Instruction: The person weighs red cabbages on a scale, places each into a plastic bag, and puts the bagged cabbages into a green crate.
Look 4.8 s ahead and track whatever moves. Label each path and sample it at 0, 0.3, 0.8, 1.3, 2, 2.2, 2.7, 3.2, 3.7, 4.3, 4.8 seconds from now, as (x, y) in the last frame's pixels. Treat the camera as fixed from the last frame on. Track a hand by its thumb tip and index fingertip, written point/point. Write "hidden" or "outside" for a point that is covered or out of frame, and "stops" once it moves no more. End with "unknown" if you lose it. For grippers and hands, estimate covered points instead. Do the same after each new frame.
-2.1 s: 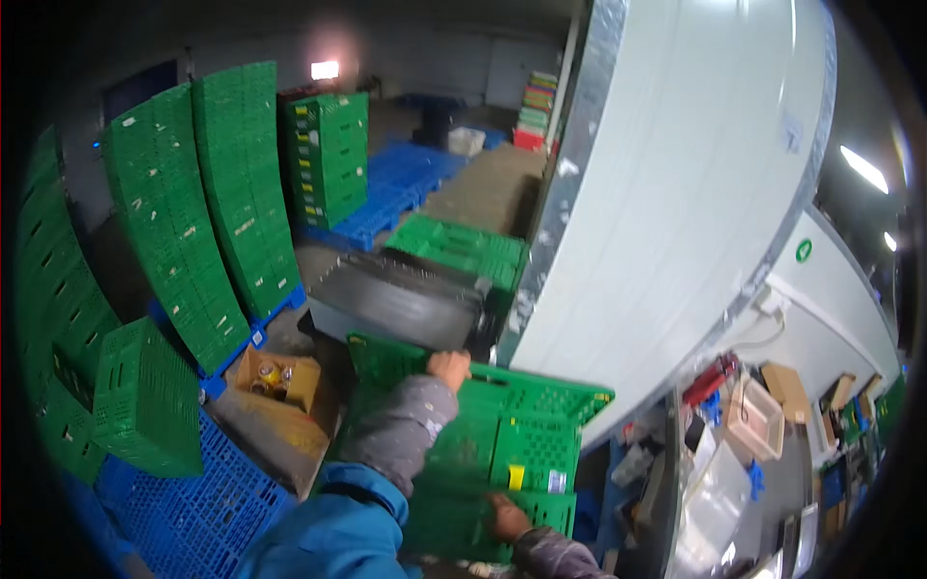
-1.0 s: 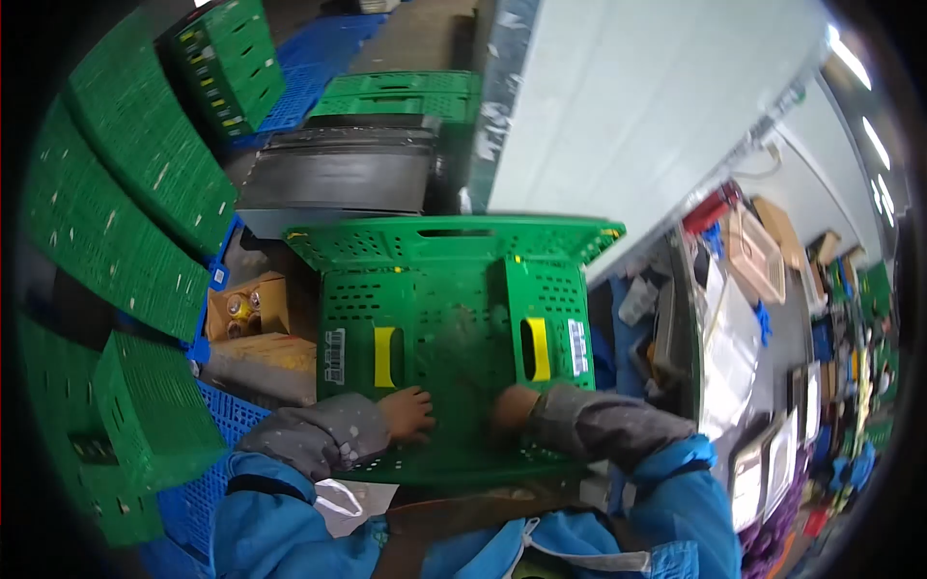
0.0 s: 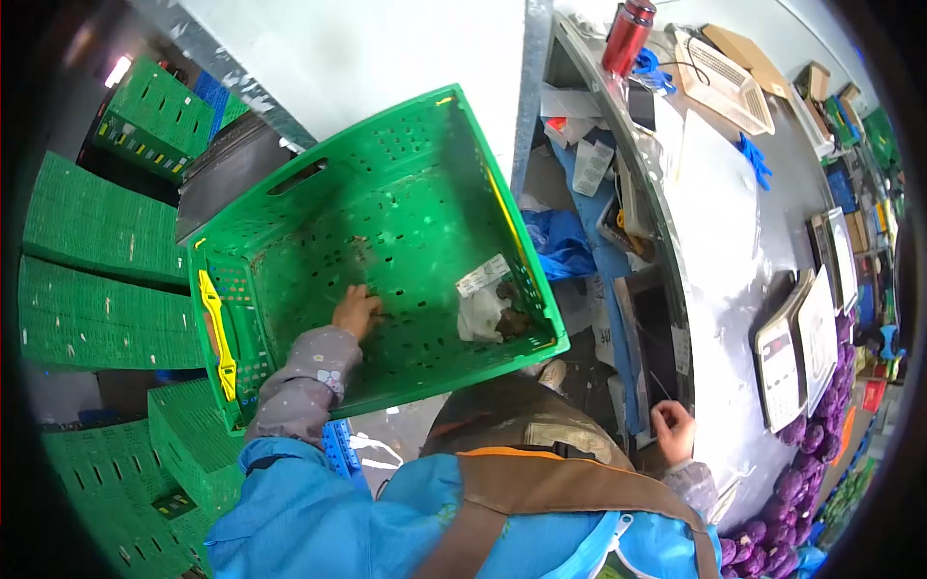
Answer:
crumpled white label scrap: (482, 298) (482, 298) (472, 258) (681, 389) hidden hidden hidden hidden hidden hidden hidden
red cabbage: hidden hidden hidden (791, 484) (791, 484) (790, 480) (765, 491) (822, 372) (831, 379) (738, 415) (727, 404)
clear plastic bag: hidden hidden hidden (748, 305) (719, 419) (709, 407) (716, 403) (734, 385) (778, 292) (785, 357) (764, 433)
left hand: (374, 323)/(374, 308) (467, 301)/(467, 264) (472, 265)/(467, 252) (726, 346)/(722, 335) (719, 359)/(718, 359) (714, 352)/(712, 352) (719, 348)/(729, 342) (726, 331)/(736, 324) (769, 269)/(786, 255) (759, 394)/(782, 375) (750, 436)/(783, 430)
right hand: (655, 413)/(658, 411) (628, 443)/(629, 441) (594, 468)/(596, 465) (618, 479)/(620, 476) (778, 483)/(787, 488) (800, 481)/(810, 487) (776, 486)/(777, 495) (831, 374)/(835, 370) (842, 377)/(850, 368) (776, 437)/(772, 406) (773, 450)/(798, 437)

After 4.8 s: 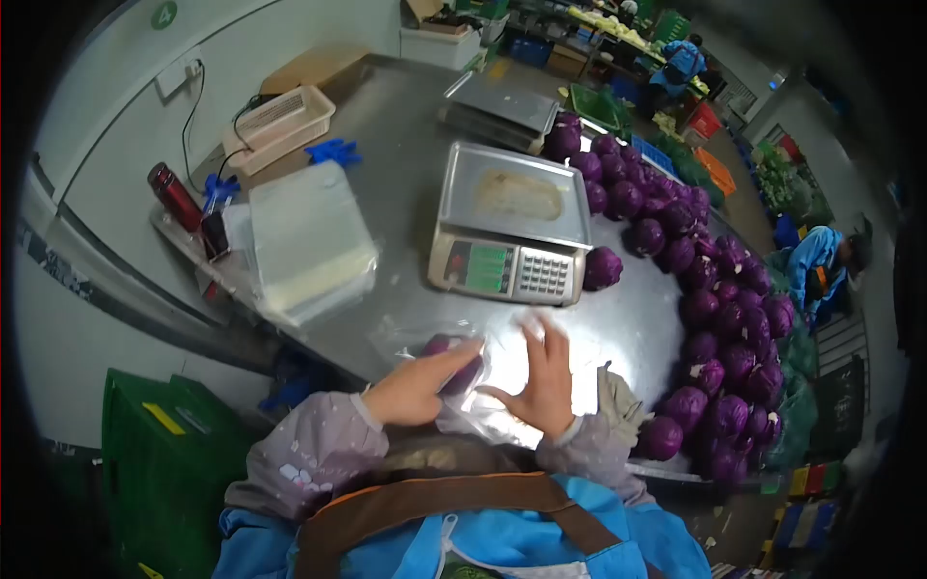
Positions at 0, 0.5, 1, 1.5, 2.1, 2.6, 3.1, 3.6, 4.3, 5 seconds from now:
red cabbage: (452, 363) (452, 363) (452, 363) (452, 363) (452, 363) (446, 360) (435, 352) (115, 428) hidden hidden
clear plastic bag: (452, 373) (423, 402) (447, 415) (438, 414) (450, 383) (440, 363) (435, 361) (112, 428) hidden hidden
left hand: (437, 392)/(478, 343) (392, 454)/(400, 427) (443, 445)/(435, 461) (401, 491)/(403, 485) (422, 401)/(437, 399) (411, 333)/(412, 356) (402, 361)/(413, 322) (107, 451)/(114, 423) (92, 342)/(85, 344) (369, 329)/(364, 314)
right hand: (497, 367)/(513, 323) (514, 427)/(518, 383) (505, 490)/(508, 465) (408, 488)/(408, 491) (515, 441)/(539, 388) (489, 361)/(478, 380) (454, 342)/(443, 332) (129, 434)/(137, 420) (478, 395)/(501, 383) (682, 431)/(683, 427)

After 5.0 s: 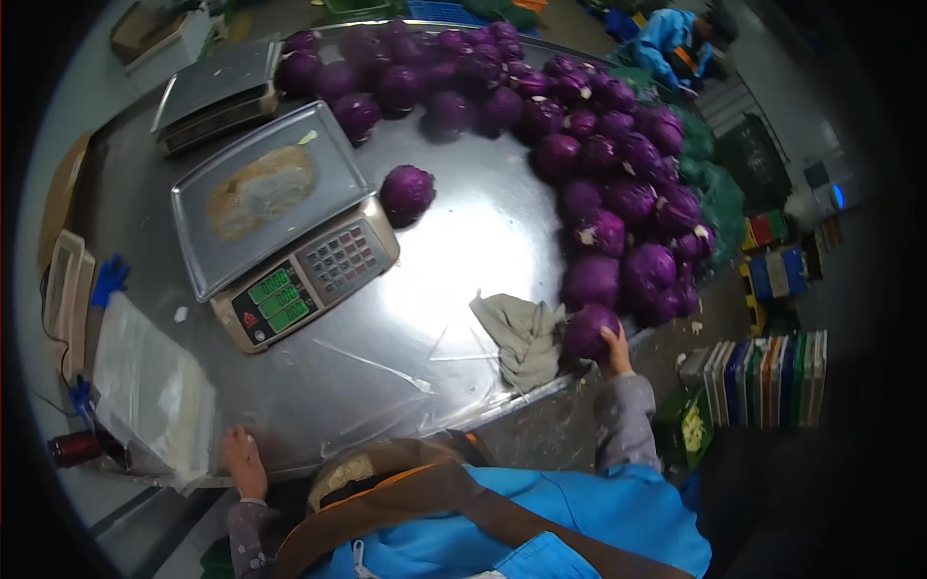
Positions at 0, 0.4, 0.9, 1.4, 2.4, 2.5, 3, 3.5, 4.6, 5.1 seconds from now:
red cabbage: (591, 333) (329, 168) (296, 186) (335, 327) (361, 445) stops
clear plastic bag: (340, 405) (325, 393) (303, 408) (281, 419) (369, 509) (373, 512) (380, 530) (387, 540) (370, 463) (367, 477)
left hand: (249, 440)/(235, 427) (264, 429)/(252, 414) (258, 439)/(254, 432) (269, 439)/(256, 410) (359, 566)/(327, 539) (353, 564)/(307, 538) (420, 567)/(439, 562) (436, 576)/(445, 567) (367, 490)/(379, 478) (352, 506)/(363, 488)
right hand: (604, 329)/(604, 312) (313, 167)/(336, 129) (299, 146)/(316, 113) (332, 284)/(288, 291) (431, 488)/(418, 447) (433, 508)/(422, 465) (469, 556)/(459, 527) outside outside/(633, 575) (402, 489)/(370, 464)

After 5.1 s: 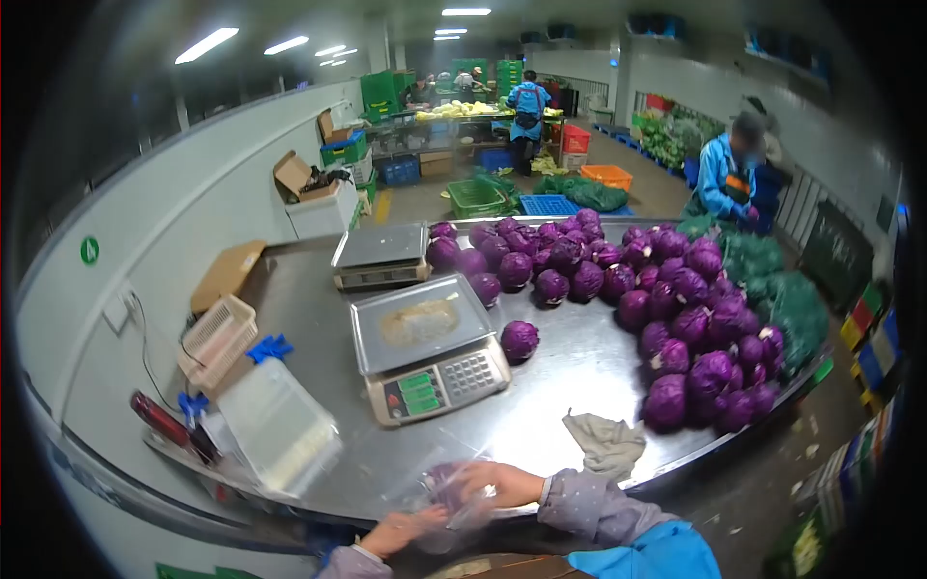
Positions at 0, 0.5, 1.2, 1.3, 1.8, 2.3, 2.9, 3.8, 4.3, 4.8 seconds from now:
red cabbage: (452, 489) (460, 492) (397, 516) (380, 544) outside outside hidden hidden hidden hidden
clear plastic bag: (449, 499) (455, 484) (389, 501) (368, 529) outside outside hidden hidden hidden hidden
red cabbage: (550, 287) (550, 287) (550, 287) (550, 287) (550, 287) (550, 287) (550, 287) (549, 289) (447, 303) (447, 304)
clear plastic bag: hidden hidden hidden hidden hidden hidden hidden (396, 475) (426, 461) (357, 439)
left hand: (425, 526)/(440, 519) (420, 495)/(409, 494) (388, 505)/(388, 484) (374, 526)/(378, 503) outside outside (253, 497)/(244, 476) (376, 495)/(377, 488) (385, 480)/(385, 471) (330, 447)/(327, 417)
right hand: (474, 509)/(456, 482) (484, 466)/(493, 476) (413, 471)/(396, 450) (405, 513)/(376, 491) outside/(227, 575) outside (394, 528)/(385, 504) (544, 285)/(566, 287) (446, 318)/(453, 275) (435, 298)/(441, 284)

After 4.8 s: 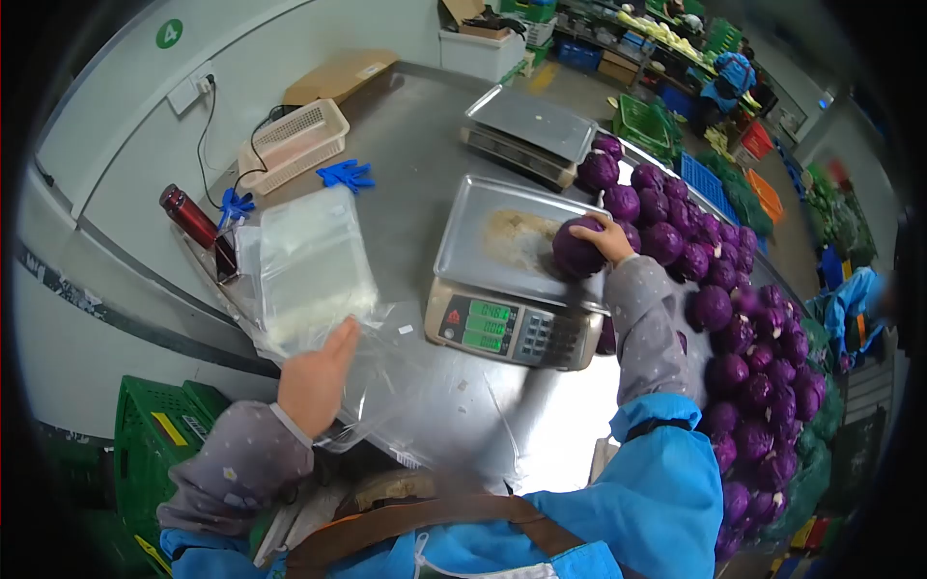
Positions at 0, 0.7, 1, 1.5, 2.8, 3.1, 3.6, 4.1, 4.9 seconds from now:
red cabbage: (581, 246) (447, 433) (417, 433) (417, 433) (433, 424) (433, 429) (222, 424) (127, 488) (219, 487)
clear plastic bag: (384, 379) (405, 430) (392, 484) (389, 493) (426, 425) (431, 438) (227, 409) (118, 480) (213, 486)
left hand: (346, 373)/(360, 333) (419, 476)/(459, 437) (371, 506)/(416, 490) (356, 551)/(364, 551) (396, 410)/(394, 426) (417, 434)/(439, 401) (185, 451)/(206, 389) (136, 508)/(117, 471) (207, 492)/(204, 489)
right hand: (573, 232)/(585, 214) (478, 431)/(453, 423) (453, 481)/(479, 442) (355, 557)/(369, 543) (474, 420)/(466, 447) (464, 418)/(470, 392) (262, 450)/(268, 447) (93, 465)/(91, 437) (488, 564)/(489, 559)

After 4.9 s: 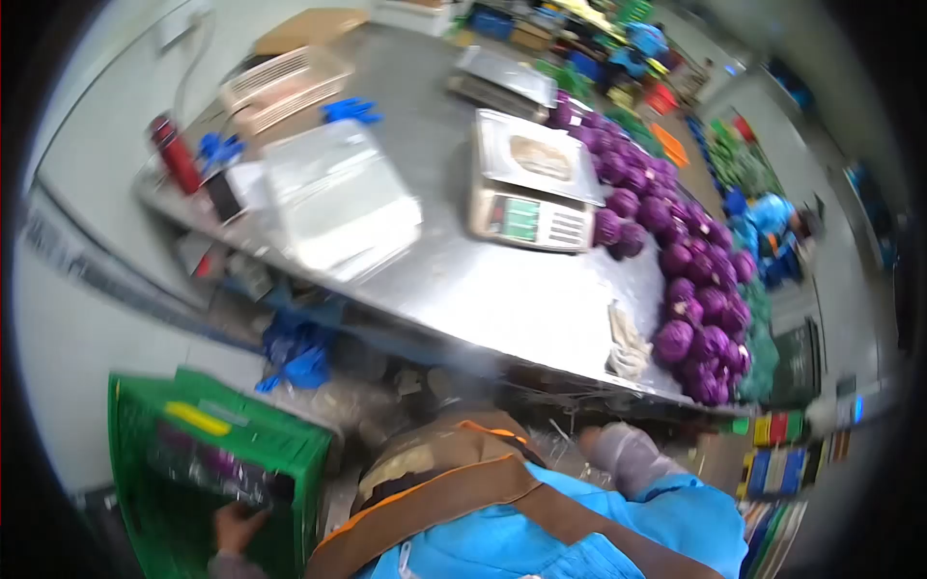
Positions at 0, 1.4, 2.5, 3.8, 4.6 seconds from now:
red cabbage: (627, 239) (587, 171) (532, 318) (560, 328) (560, 328)
clear plastic bag: hidden (495, 288) (506, 245) (558, 360) (543, 346)
left hand: (253, 500)/(244, 500) (451, 276)/(454, 271) (528, 302)/(540, 257) (525, 427)/(519, 429) (531, 373)/(536, 368)
right hand: (566, 440)/(563, 437) (590, 165)/(589, 154) (562, 289)/(531, 293) (541, 421)/(538, 416) (635, 440)/(634, 421)

